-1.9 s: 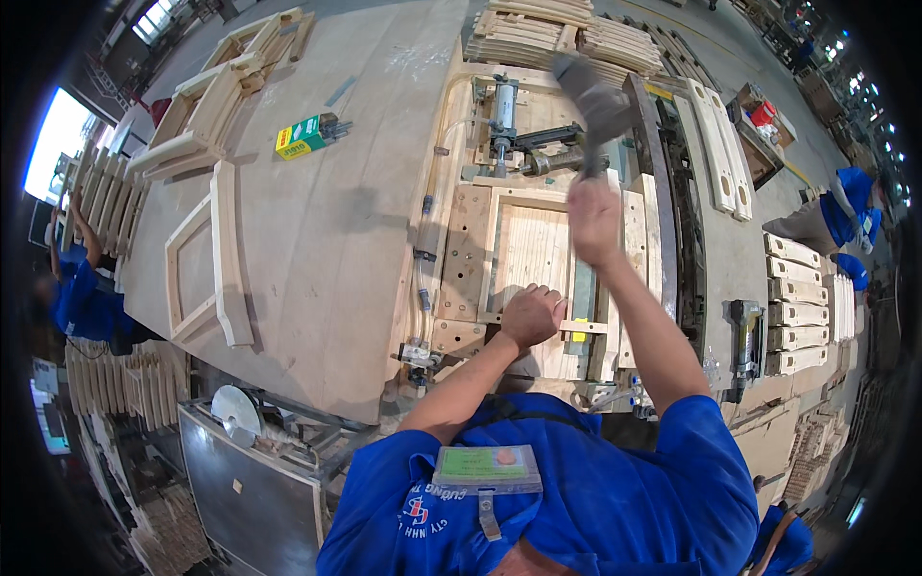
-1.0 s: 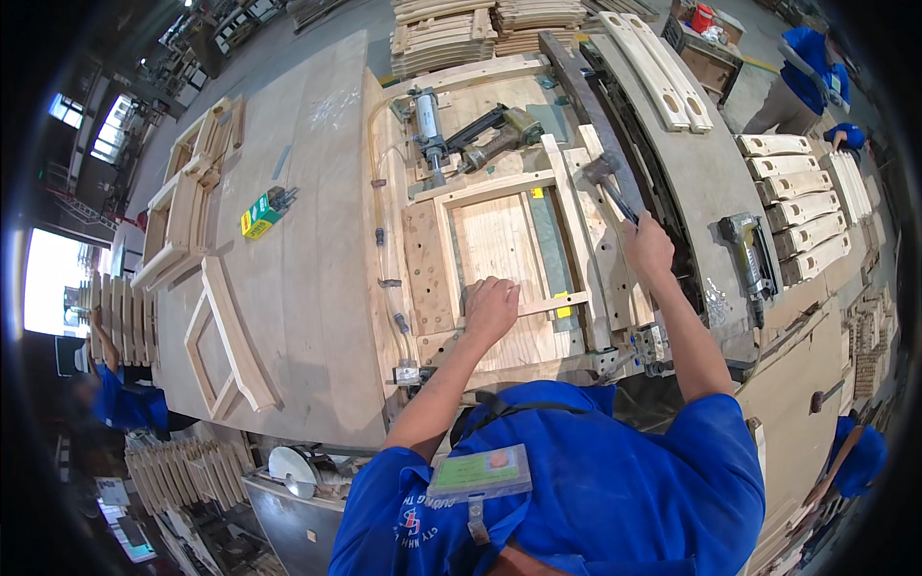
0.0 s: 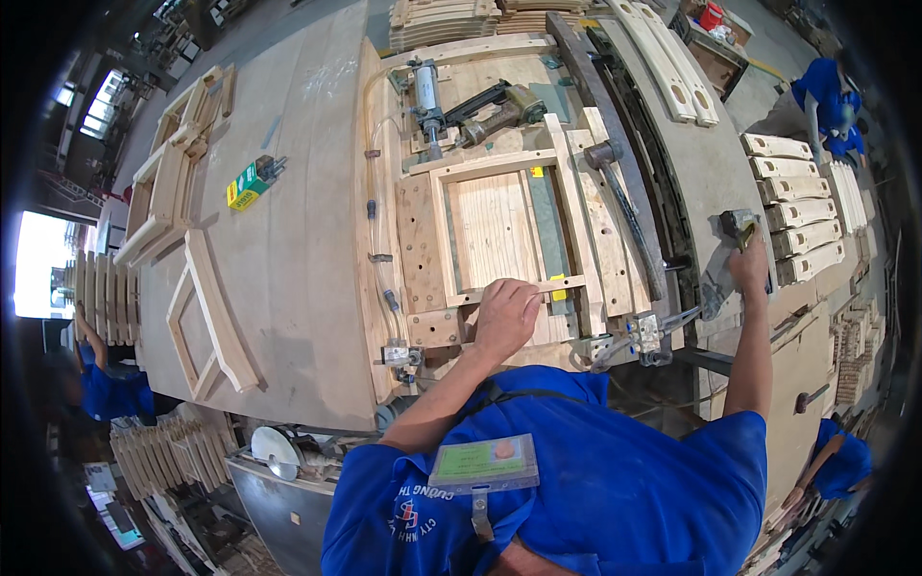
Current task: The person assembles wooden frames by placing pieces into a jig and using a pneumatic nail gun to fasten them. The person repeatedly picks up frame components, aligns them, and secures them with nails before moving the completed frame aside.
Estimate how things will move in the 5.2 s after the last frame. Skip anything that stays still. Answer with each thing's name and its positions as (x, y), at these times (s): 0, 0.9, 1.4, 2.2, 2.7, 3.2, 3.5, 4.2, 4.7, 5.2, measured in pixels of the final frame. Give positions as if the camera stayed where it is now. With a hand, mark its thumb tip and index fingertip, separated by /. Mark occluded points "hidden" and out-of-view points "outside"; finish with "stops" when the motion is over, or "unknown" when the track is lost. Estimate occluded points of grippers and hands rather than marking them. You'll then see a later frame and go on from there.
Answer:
pneumatic nail gun: (742, 238) (616, 298) (610, 299) (568, 156) (558, 151) (443, 155) (432, 159) (441, 252) (418, 296) (410, 301)
left hand: (539, 300)/(536, 292) (607, 322)/(595, 335) (607, 327)/(600, 331) (578, 195)/(577, 200) (581, 191)/(581, 199) (498, 182)/(505, 180) (497, 174)/(505, 180) (536, 254)/(544, 254) (522, 273)/(535, 277) (522, 276)/(536, 276)
right hand: (739, 246)/(756, 220) (605, 305)/(612, 290) (602, 309)/(609, 295) (570, 159)/(580, 156) (571, 160)/(577, 161) (478, 172)/(474, 157) (468, 172)/(464, 156) (496, 259)/(479, 241) (483, 290)/(464, 274) (486, 291)/(470, 275)

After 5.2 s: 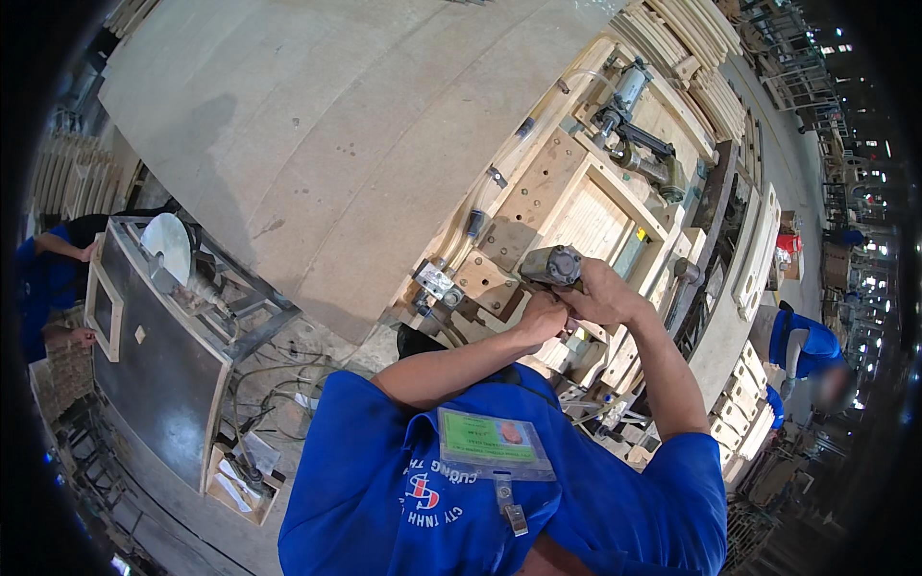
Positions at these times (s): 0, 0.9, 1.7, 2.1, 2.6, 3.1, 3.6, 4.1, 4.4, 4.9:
pneumatic nail gun: (556, 271) (714, 380) (699, 396) stops
left hand: (573, 296)/(581, 306) (535, 280)/(526, 282) (577, 326)/(572, 312) (567, 327)/(571, 314) (569, 316)/(574, 306) stops
right hand: (559, 292)/(552, 265) (679, 360)/(680, 354) (665, 390)/(665, 378) (625, 396)/(619, 389) (626, 406)/(621, 400) (647, 403)/(645, 397) (636, 391)/(635, 386) (633, 376)/(628, 375) (632, 372)/(629, 371) (631, 369)/(628, 366)

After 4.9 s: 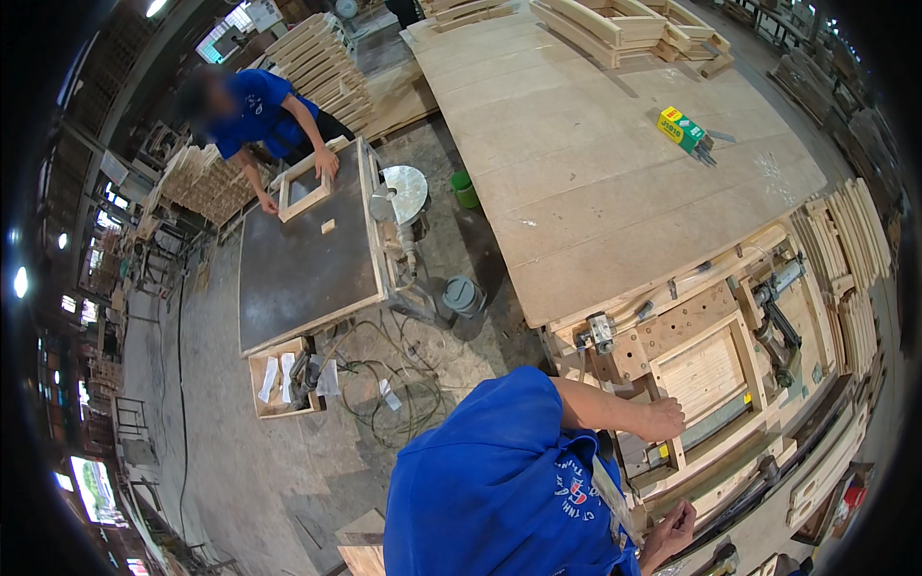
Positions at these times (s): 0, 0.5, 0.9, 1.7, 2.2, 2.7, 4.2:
wooden frame: (709, 392) (710, 399) (702, 389) (746, 386) (633, 217) (597, 181) (620, 157)
left hand: (658, 435)/(670, 428) (654, 440)/(665, 435) (654, 430)/(662, 423) (695, 444)/(711, 427) (614, 279)/(616, 255) (580, 226)/(572, 198) (400, 414)/(395, 409)
right hand: (683, 502)/(680, 503) (678, 507)/(676, 505) (665, 520)/(664, 519) (675, 542)/(675, 538) (686, 417)/(710, 390) (706, 340)/(719, 312) (699, 352)/(713, 339)

